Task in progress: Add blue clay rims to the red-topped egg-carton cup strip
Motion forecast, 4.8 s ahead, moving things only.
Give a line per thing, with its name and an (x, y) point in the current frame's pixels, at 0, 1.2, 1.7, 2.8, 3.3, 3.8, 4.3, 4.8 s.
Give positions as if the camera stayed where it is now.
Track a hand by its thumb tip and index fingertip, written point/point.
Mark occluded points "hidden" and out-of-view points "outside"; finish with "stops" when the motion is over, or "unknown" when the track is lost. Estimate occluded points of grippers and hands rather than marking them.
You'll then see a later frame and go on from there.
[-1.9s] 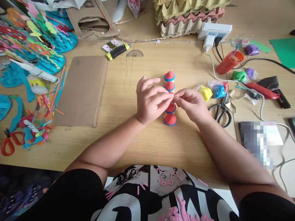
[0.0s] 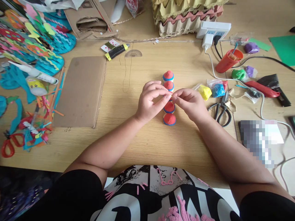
small piece of yellow clay: (171, 95) (172, 122) stops
left hand: (170, 94)/(171, 96) (166, 117)/(168, 114) (166, 117)/(170, 115) (166, 120)/(172, 116) (168, 120)/(172, 115) (169, 119)/(172, 116) (165, 115)/(169, 114) (166, 117)/(170, 114)
right hand: (171, 97)/(172, 99) (172, 123)/(175, 126) (171, 122)/(175, 128) (171, 122)/(175, 128) (171, 121)/(176, 128) (170, 122)/(175, 129) (181, 114)/(182, 121) (171, 122)/(172, 126)

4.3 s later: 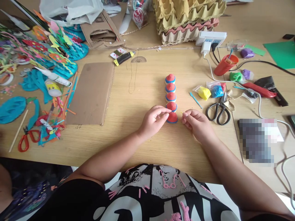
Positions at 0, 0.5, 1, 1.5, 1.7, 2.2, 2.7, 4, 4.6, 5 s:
small piece of yellow clay: (173, 119) (174, 119) (173, 119) (173, 119) (173, 119) (173, 119) (174, 120) (179, 114) (176, 119) (177, 123)
left hand: (168, 114)/(171, 112) (168, 115)/(172, 113) (169, 116)/(173, 114) (170, 118)/(174, 115) (170, 117)/(174, 115) (170, 118)/(173, 115) (170, 116)/(173, 114) (170, 119)/(173, 111) (170, 118)/(172, 114) (174, 125)/(176, 124)
right hand: (182, 112)/(184, 119) (173, 119)/(174, 124) (173, 120)/(175, 125) (173, 120)/(176, 126) (174, 120)/(177, 126) (174, 120)/(177, 126) (174, 121)/(175, 127) (178, 116)/(180, 117) (175, 121)/(176, 120) (174, 127)/(174, 124)

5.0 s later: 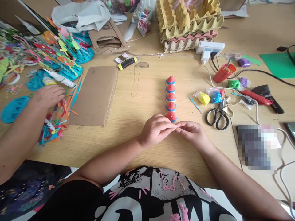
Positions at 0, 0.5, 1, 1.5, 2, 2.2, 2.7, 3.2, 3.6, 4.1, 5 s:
small piece of yellow clay: (178, 127) (178, 128) (177, 129) (179, 128) (180, 125) (178, 122) (183, 123) (177, 129) stops
right hand: (175, 130)/(174, 128) (175, 131)/(174, 131) (174, 132)/(174, 131) (179, 128)/(178, 136) (182, 123)/(179, 130) (179, 123)/(176, 125) (183, 121)/(176, 129) (177, 129)/(174, 138) (175, 130)/(173, 135) stops

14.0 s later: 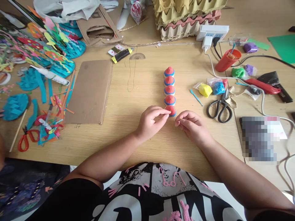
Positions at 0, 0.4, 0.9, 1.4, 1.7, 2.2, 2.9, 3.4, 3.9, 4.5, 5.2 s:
left hand: (168, 114)/(171, 114) (168, 115)/(171, 115) (169, 116)/(172, 115) (169, 116)/(173, 116) (169, 116)/(173, 116) (173, 122)/(176, 121) (173, 123)/(176, 121) (173, 122)/(175, 122) (173, 121)/(173, 123) (172, 121)/(174, 121) (171, 123)/(173, 124)
right hand: (178, 119)/(178, 120) (179, 119)/(180, 120) (179, 120)/(178, 121) (178, 121)/(178, 124) (179, 121)/(179, 124) (177, 121)/(176, 125) (174, 125)/(171, 126) (173, 124)/(171, 126) (173, 124)/(172, 126) (175, 122)/(174, 125) (175, 122)/(174, 124)

